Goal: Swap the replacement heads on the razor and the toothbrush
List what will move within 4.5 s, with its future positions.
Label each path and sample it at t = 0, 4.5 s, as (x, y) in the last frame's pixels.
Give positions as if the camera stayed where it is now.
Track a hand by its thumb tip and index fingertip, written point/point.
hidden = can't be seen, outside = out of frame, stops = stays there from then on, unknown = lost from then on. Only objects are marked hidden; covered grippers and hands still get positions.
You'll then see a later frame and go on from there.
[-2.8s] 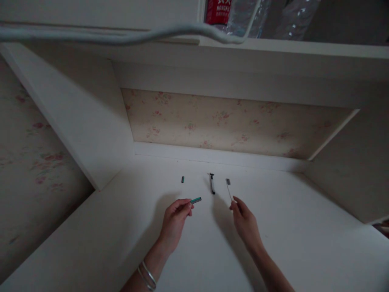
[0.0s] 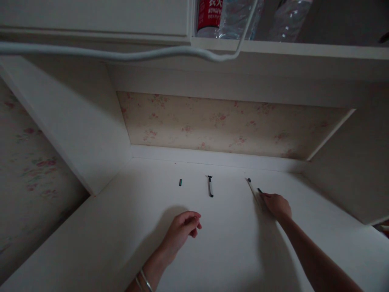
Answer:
left hand: (200, 219)/(201, 218) (181, 187)/(185, 180)
right hand: (261, 194)/(263, 195) (239, 247)/(220, 269)

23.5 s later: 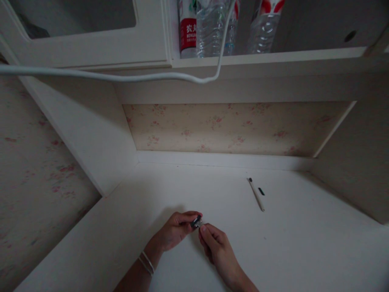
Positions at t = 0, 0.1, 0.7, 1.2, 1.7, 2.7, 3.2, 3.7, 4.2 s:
dark razor cartridge: (195, 221) (196, 221) (196, 221) (196, 222) (196, 222) (197, 223) (194, 216) (191, 209) (193, 214)
left hand: (192, 228)/(195, 218) (192, 227)/(195, 218) (191, 228)/(194, 219) (193, 228)/(195, 219) (193, 227)/(196, 219) (196, 229)/(200, 222) (189, 221)/(194, 212) (186, 212)/(191, 207) (188, 217)/(192, 209)
right hand: (201, 225)/(204, 243) (201, 225)/(204, 243) (201, 225)/(204, 243) (201, 225)/(204, 243) (201, 223)/(205, 242) (201, 225)/(197, 241) (198, 231)/(198, 244) (202, 221)/(199, 235) (203, 225)/(204, 243)

